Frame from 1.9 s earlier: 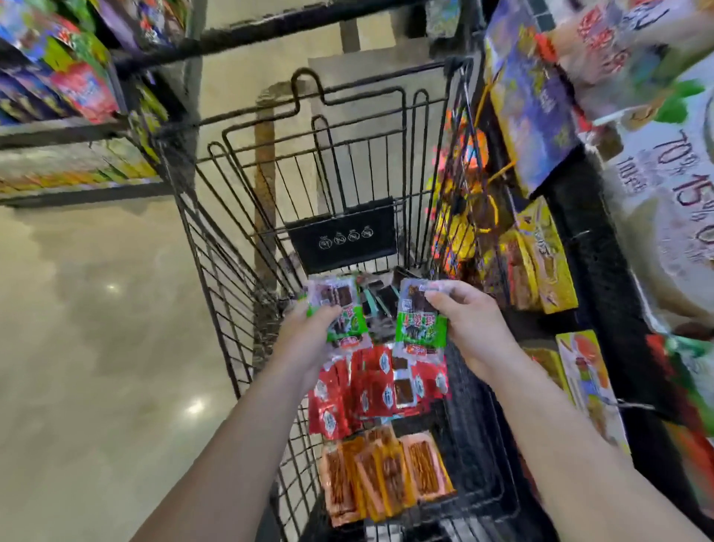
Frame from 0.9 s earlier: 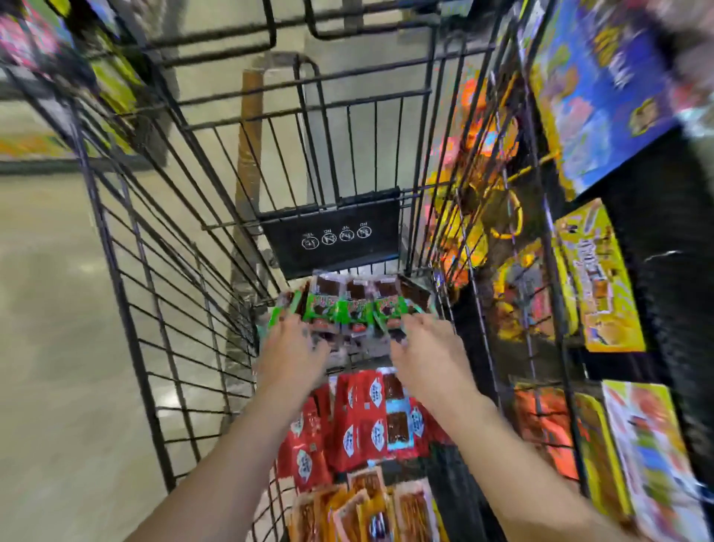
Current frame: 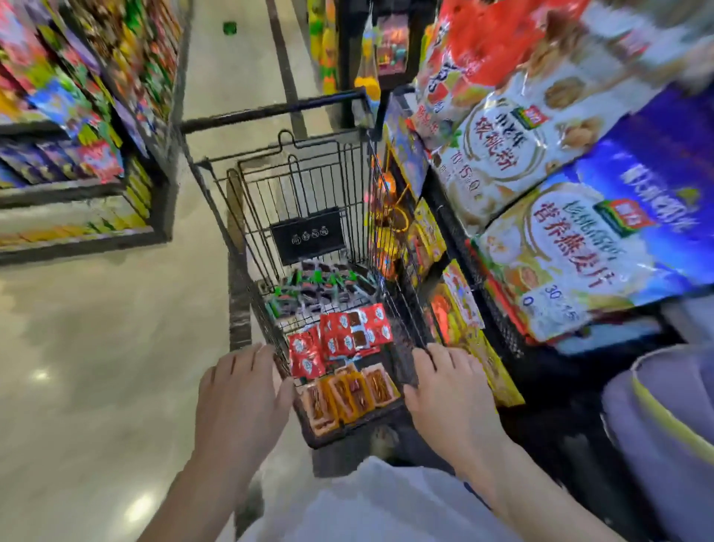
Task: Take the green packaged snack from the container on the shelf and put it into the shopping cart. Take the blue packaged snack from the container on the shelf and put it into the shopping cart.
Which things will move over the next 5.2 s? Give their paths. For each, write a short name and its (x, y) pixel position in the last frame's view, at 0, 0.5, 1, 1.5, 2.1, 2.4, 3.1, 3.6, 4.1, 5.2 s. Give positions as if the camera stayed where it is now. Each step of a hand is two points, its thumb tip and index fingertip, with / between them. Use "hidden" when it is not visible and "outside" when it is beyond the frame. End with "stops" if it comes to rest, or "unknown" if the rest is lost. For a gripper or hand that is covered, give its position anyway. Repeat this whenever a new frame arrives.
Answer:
left hand: (290, 371)/(270, 341) (374, 482)/(366, 420) outside unknown
right hand: (411, 404)/(425, 373) outside outside unknown

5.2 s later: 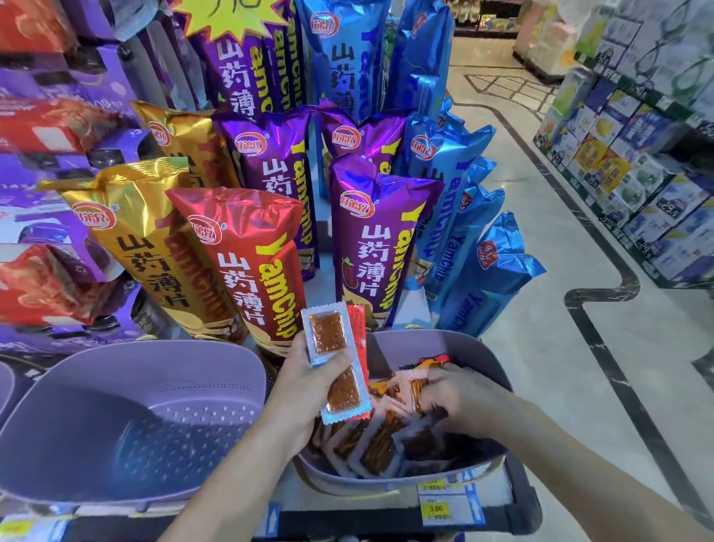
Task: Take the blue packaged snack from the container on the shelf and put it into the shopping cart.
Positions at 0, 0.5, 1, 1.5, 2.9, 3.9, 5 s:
blue twin snack packet: (337, 363) (333, 362) (339, 367) (330, 363) (293, 400) hidden hidden
blue twin snack packet with red back: (357, 358) (358, 356) (359, 373) hidden hidden hidden hidden
blue twin snack packet: hidden (432, 354) (391, 360) (362, 368) (331, 400) outside hidden
pair of blue twin snack packets: hidden hidden hidden hidden (436, 370) outside outside
left hand: (351, 349)/(338, 326) (348, 347)/(341, 327) (355, 341)/(354, 332) (365, 353)/(353, 334) (332, 382)/(315, 360) outside unknown
right hand: (435, 425)/(433, 414) (440, 347)/(436, 346) (401, 356)/(394, 347) (385, 371)/(397, 360) (429, 359)/(413, 357) outside outside

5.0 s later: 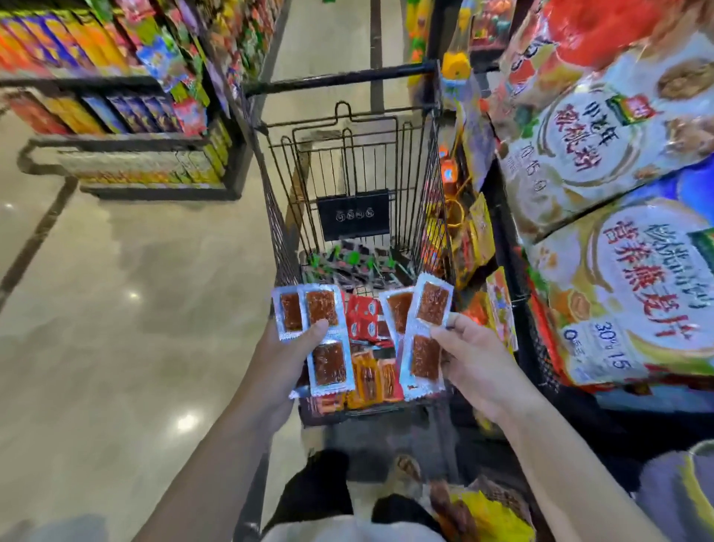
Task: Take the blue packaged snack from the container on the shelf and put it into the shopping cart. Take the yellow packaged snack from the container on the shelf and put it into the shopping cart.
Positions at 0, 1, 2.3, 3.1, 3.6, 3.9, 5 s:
blue twin snack packet: (292, 338) (349, 310) (344, 307) hidden hidden hidden hidden
blue twin snack packet: (326, 339) (360, 309) (359, 304) hidden hidden hidden hidden
pair of blue twin snack packets: (422, 335) (377, 302) (377, 300) hidden hidden hidden hidden
left hand: (330, 316)/(315, 297) (363, 316)/(352, 308) (315, 352)/(308, 340) outside unknown
right hand: (432, 328)/(421, 326) (385, 313)/(384, 315) (397, 417)/(421, 392) outside unknown

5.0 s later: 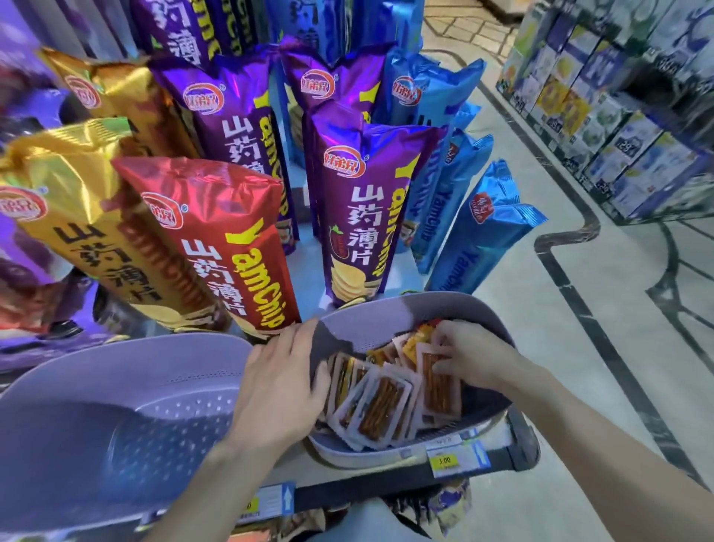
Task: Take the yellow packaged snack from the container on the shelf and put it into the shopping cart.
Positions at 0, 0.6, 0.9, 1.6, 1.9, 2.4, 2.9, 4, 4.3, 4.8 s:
pink packet of snack sticks: (438, 381) (360, 361) (313, 352) (308, 348) (331, 346) (295, 359) (296, 359) (290, 358) (285, 359) (271, 359)
pink packet of snack sticks: hidden hidden (383, 396) (384, 385) (366, 357) (313, 340) (317, 340) (303, 351) (298, 353) (284, 353)
pink packet of snack sticks: hidden hidden hidden hidden (399, 412) (396, 408) (395, 400) (328, 340) (323, 340) (311, 341)
yellow snack packet paired with a pink one: hidden hidden hidden hidden (446, 377) hidden hidden (432, 364) (421, 368) (368, 400)
left hand: (319, 361)/(310, 320) (361, 349)/(362, 342) (311, 339)/(311, 333) (307, 331)/(305, 317) (349, 324)/(352, 321) (328, 341)/(309, 318) (332, 342)/(312, 318) (329, 355)/(314, 327) (324, 352)/(309, 323) (311, 352)/(296, 322)
right hand: (435, 363)/(437, 348) (383, 339)/(378, 328) (382, 391)/(395, 371) (399, 370)/(393, 363) (391, 338)/(376, 323) (387, 385)/(391, 368) (400, 385)/(405, 375) (418, 372)/(434, 331) (411, 383)/(415, 362) (369, 410)/(358, 390)

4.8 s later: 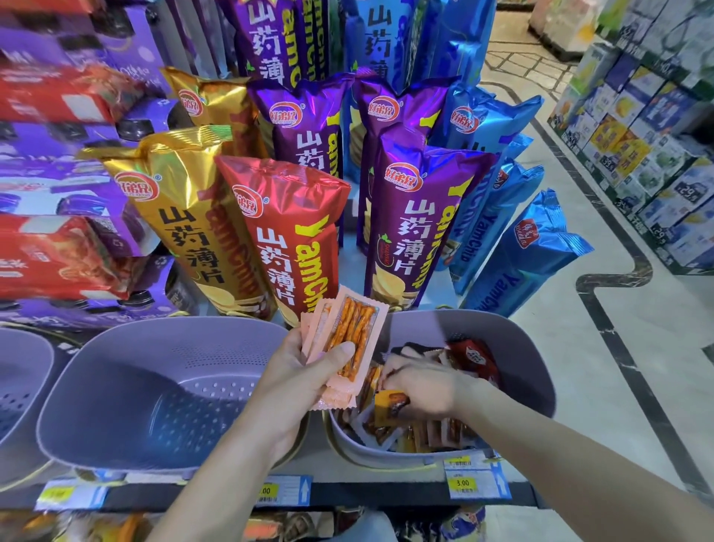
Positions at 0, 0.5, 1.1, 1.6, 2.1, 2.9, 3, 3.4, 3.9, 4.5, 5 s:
pink packet of snack sticks: (312, 349) (315, 349) (220, 437) outside hidden hidden hidden outside outside outside outside
pink packet of snack sticks: (326, 344) (328, 344) (233, 419) outside hidden hidden hidden outside outside outside outside
pink packet of snack sticks: (351, 338) (352, 338) (262, 399) outside hidden hidden outside outside outside outside outside
yellow snack packet paired with a pink one: (393, 407) (399, 405) (396, 378) outside outside outside outside outside outside outside outside
left hand: (351, 346)/(338, 318) (356, 345)/(338, 320) (271, 423)/(253, 393) outside unknown
right hand: (393, 417)/(384, 397) (403, 421)/(404, 409) (382, 363)/(365, 343) outside unknown

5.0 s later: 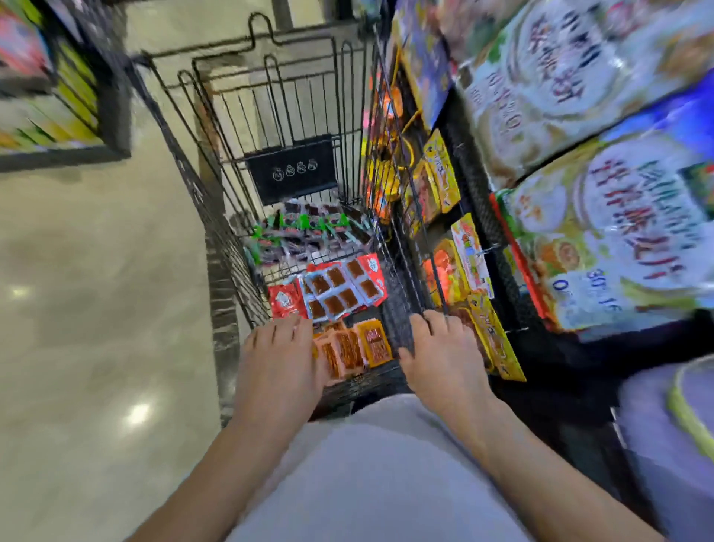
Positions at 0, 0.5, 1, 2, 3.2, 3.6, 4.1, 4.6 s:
left hand: (320, 358)/(305, 334) (370, 418)/(365, 363) outside outside outside outside outside outside
right hand: (401, 350)/(417, 318) outside/(543, 530) outside unknown

